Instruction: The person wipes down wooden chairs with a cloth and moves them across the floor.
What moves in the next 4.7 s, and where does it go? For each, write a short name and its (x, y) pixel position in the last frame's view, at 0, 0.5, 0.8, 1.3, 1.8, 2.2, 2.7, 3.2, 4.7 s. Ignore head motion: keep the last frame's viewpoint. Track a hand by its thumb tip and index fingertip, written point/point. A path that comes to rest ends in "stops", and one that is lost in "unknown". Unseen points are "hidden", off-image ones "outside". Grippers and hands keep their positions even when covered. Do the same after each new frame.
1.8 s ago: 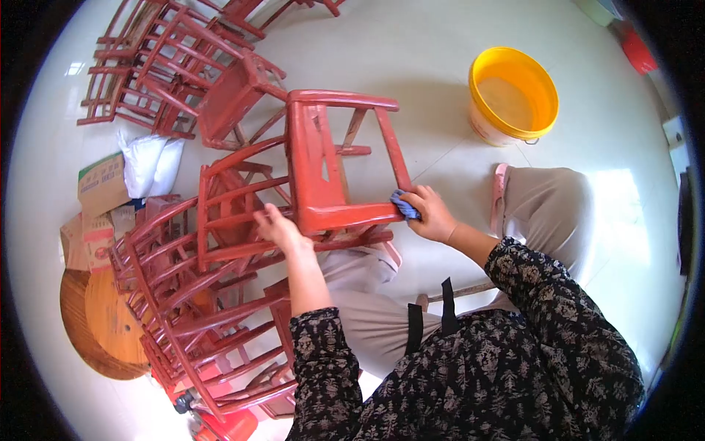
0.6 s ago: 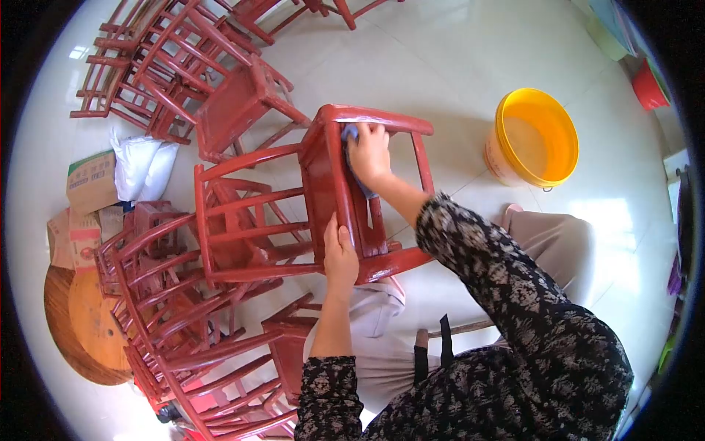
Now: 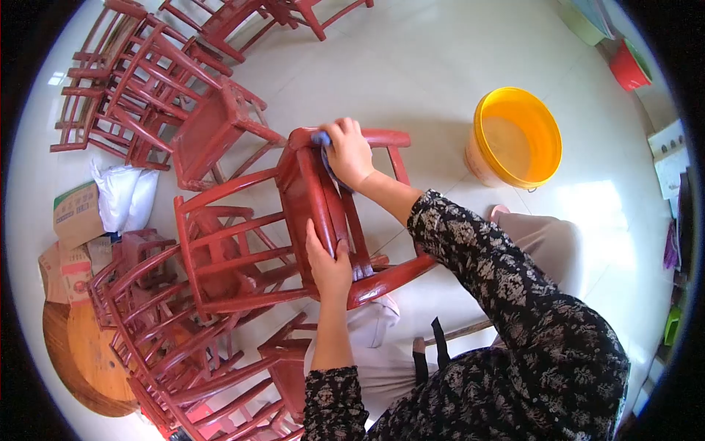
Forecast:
red wooden chair: (303, 215) (307, 208) (308, 207) (306, 215) (300, 221) (296, 222) (298, 227) (298, 230) (305, 231)
blue cloth: (324, 143) (393, 152) (354, 144) (395, 145) (398, 168) (363, 149) (389, 166) (406, 214) (390, 300)
right hand: (326, 143)/(319, 128) (387, 132)/(386, 132) (357, 132)/(358, 126) (395, 159)/(394, 143) (389, 170)/(384, 162) (370, 143)/(380, 143) (380, 157)/(373, 153) (403, 227)/(405, 220) (374, 268)/(376, 271)

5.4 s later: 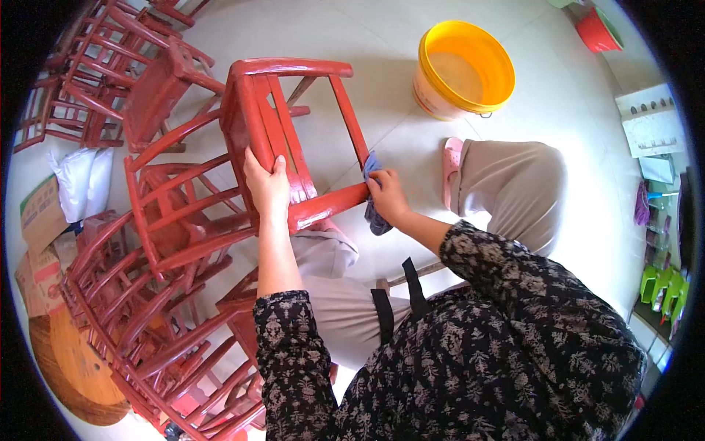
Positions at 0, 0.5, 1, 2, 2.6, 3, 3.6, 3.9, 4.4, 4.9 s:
blue cloth: (374, 198) (375, 161) (377, 178) (364, 216) (408, 150) (374, 179) (341, 107) (357, 154) (356, 133) (354, 125)
right hand: (378, 178)/(379, 173) (374, 162)/(375, 158) (360, 146)/(362, 146) (395, 175)/(376, 177) (435, 129)/(415, 127) (388, 170)/(378, 166) (349, 111)/(346, 103) (358, 150)/(357, 140) (351, 131)/(358, 122) (348, 124)/(360, 115)

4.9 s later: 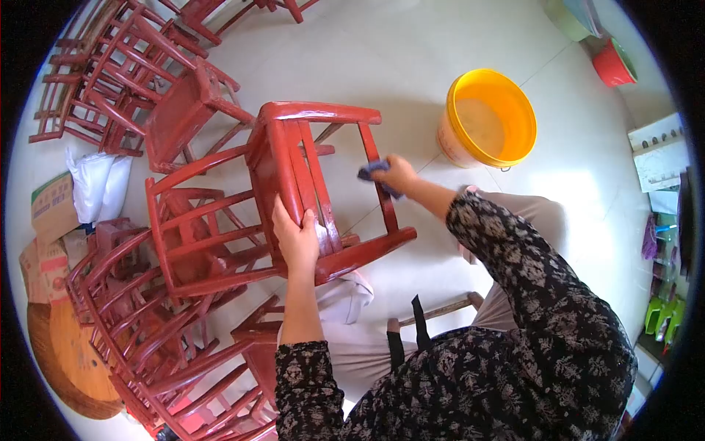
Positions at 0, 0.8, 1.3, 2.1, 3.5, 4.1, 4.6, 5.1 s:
red wooden chair: (270, 195) (273, 184) (270, 186) (270, 208) (309, 220) (304, 177) (320, 188) (314, 200)
blue cloth: (377, 174) (379, 124) (370, 119) (277, 99) (364, 151) (384, 146) (358, 154) (346, 163)
left hand: (308, 211)/(277, 195) (310, 211)/(278, 195) (309, 213)/(277, 197) (323, 226)/(287, 206) (224, 139)/(244, 147) (235, 144)/(252, 161) (253, 157)/(274, 175) (248, 160)/(261, 180)
right hand: (371, 174)/(383, 164) (379, 117)/(382, 126) (364, 118)/(370, 114) (264, 97)/(266, 100) (364, 156)/(352, 134) (386, 161)/(383, 134) (366, 168)/(366, 159) (360, 175)/(357, 171)

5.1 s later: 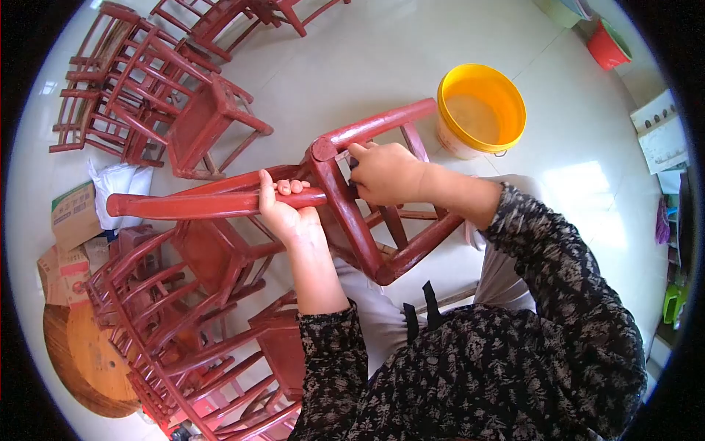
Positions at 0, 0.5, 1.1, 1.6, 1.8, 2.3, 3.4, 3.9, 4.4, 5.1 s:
red wooden chair: (323, 207) (325, 215) (330, 214) (334, 224) (336, 226) (345, 227) (323, 238) (314, 249) (313, 257) (308, 265)
blue cloth: (355, 171) (373, 169) (373, 184) (336, 138) (345, 142) (374, 163) (363, 193) (361, 202) (367, 209) (369, 226)
left hand: (258, 171)/(272, 190) (258, 186)/(266, 204) (259, 188)/(270, 205) (257, 197)/(282, 200) (251, 207)/(267, 177) (286, 194)/(294, 199) (247, 211)/(260, 220) (241, 226)/(253, 230) (242, 228)/(255, 231) (241, 233)/(254, 237)
right hand: (368, 182)/(366, 178) (368, 156)/(362, 160) (368, 161)/(359, 172) (349, 163)/(345, 139) (357, 167)/(354, 144) (389, 180)/(378, 166) (379, 202)/(355, 192) (378, 217)/(354, 201) (383, 220)/(356, 205) (400, 247)/(376, 229)

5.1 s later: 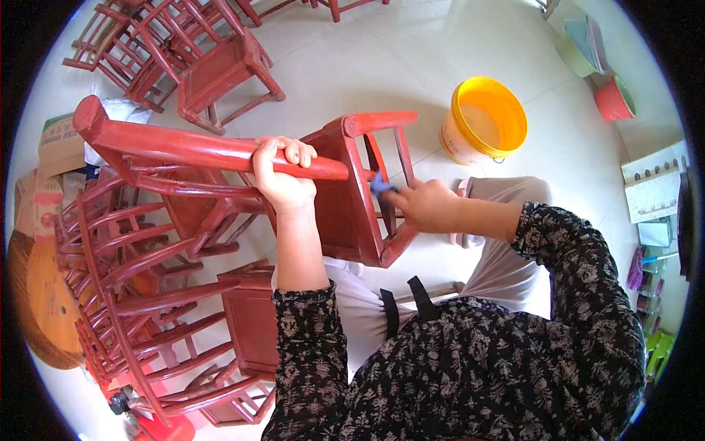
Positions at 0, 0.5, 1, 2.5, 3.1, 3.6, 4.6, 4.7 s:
blue cloth: (381, 189) (391, 218) (389, 214) (386, 224) (379, 140) (385, 167) (375, 116) (411, 116)
left hand: (267, 141)/(279, 150) (257, 143)/(267, 151) (255, 143)/(264, 149) (231, 157)/(244, 163) (226, 164)/(241, 166) (226, 162)/(240, 165) (244, 155)/(257, 156) (243, 156)/(256, 157)
right hand: (407, 215)/(387, 193) (403, 228)/(379, 215) (407, 218)/(385, 210) (404, 240)/(395, 227) (396, 161)/(388, 153) (408, 168)/(389, 166) (387, 117)/(388, 118) (410, 115)/(411, 115)

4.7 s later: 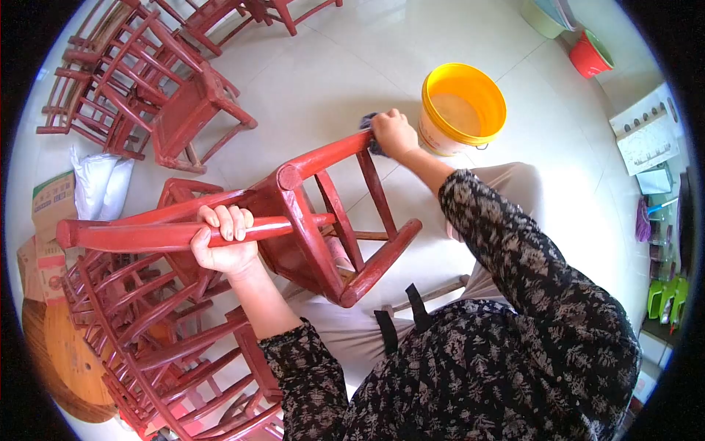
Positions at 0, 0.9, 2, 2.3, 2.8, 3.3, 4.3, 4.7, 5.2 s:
blue cloth: (371, 130) (361, 144) (381, 224) (390, 232) (399, 232) (408, 216) (355, 243) (396, 183) (373, 237)
left hand: (202, 229)/(214, 226) (205, 231)/(216, 226) (203, 221)/(215, 222) (197, 230)/(208, 230) (194, 235)/(206, 233) (198, 227)/(210, 227) (192, 228)/(203, 231) (192, 225)/(205, 225) (193, 216)/(204, 223)
right hand: (370, 129)/(372, 129) (353, 138)/(363, 137) (387, 231)/(384, 226) (396, 235)/(388, 232) (396, 217)/(396, 219) (408, 209)/(410, 204) (366, 244)/(358, 231) (398, 166)/(391, 165) (383, 193)/(363, 208)

